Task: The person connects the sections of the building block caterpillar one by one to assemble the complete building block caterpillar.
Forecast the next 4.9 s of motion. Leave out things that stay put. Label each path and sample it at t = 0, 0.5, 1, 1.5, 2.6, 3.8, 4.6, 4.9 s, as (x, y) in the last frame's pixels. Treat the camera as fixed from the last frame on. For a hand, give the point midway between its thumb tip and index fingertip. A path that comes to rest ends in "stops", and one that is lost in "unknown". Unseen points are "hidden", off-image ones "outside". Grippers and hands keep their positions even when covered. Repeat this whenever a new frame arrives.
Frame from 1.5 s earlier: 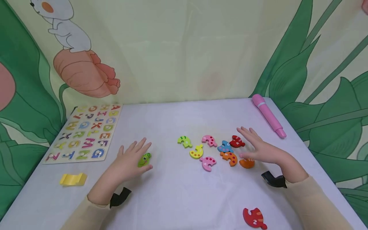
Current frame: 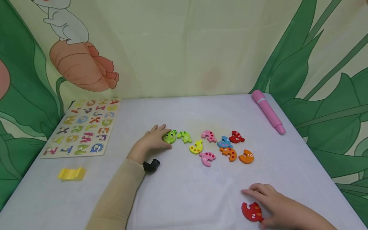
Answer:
red number 2 block: (252, 212) (242, 198) (195, 158) (180, 153) (170, 146) stops
right hand: (253, 213) (243, 203) (198, 160) (182, 152) (173, 147) (217, 148) (230, 155) (229, 155)

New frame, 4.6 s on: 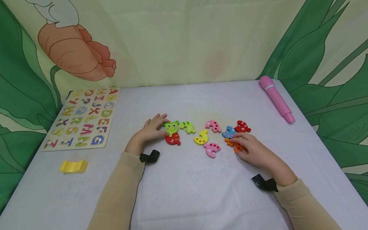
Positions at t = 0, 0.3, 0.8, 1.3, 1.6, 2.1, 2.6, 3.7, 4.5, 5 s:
orange spotted block: (236, 146) (236, 146) (239, 146) (237, 146) (217, 146) (183, 144) (180, 143) stops
right hand: (235, 147) (235, 147) (233, 145) (230, 146) (213, 146) (181, 144) (180, 142) (190, 132) (236, 119) (219, 141)

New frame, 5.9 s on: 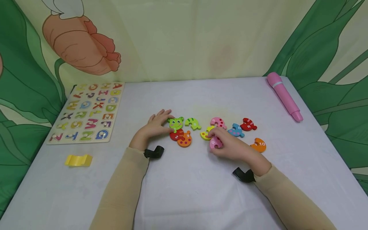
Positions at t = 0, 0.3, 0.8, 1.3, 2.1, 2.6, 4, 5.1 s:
pink spotted block: (216, 144) (214, 140) (210, 137) (203, 142) (194, 134) (192, 131) stops
green striped block: (193, 123) (193, 123) (193, 123) (193, 123) (191, 117) (191, 114) (192, 114) (196, 116)
yellow spotted block: (206, 134) (206, 134) (206, 134) (206, 134) (207, 125) (206, 121) stops
right hand: (211, 145) (207, 142) (210, 138) (201, 144) (192, 136) (190, 131) (192, 114) (195, 118)

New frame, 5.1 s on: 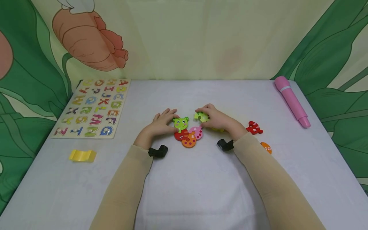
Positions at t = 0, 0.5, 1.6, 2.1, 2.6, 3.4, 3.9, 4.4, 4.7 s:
green striped block: (201, 117) (204, 122) (202, 127) stops
blue caterpillar block: (242, 134) (242, 134) (242, 134) (241, 134) (241, 134) (236, 134) (216, 133) (211, 134) (210, 135)
right hand: (200, 118) (202, 123) (202, 128) (211, 123) (244, 131) (236, 133) (216, 132) (211, 133) (211, 134)

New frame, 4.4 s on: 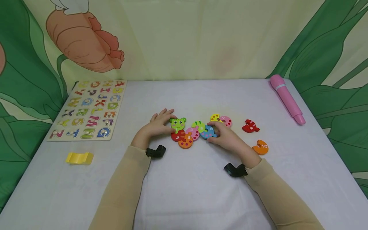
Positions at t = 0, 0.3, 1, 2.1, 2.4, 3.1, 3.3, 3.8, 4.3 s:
yellow spotted block: (216, 119) (216, 119) (216, 120) (219, 126) (220, 127) (221, 127) (222, 127) (219, 137) (216, 139)
right hand: (208, 132) (208, 133) (217, 119) (219, 125) (219, 126) (220, 125) (222, 128) (221, 134) (219, 136)

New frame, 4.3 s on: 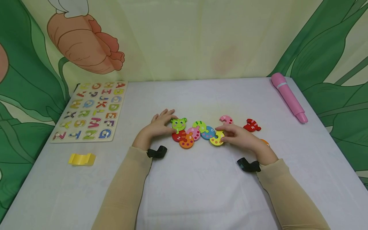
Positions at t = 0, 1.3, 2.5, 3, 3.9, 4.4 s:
red striped number 8 block: (252, 126) (252, 126) (252, 126) (252, 126) (248, 123) (233, 129)
right hand: (220, 135) (219, 139) (262, 126) (253, 127) (248, 121) (236, 126)

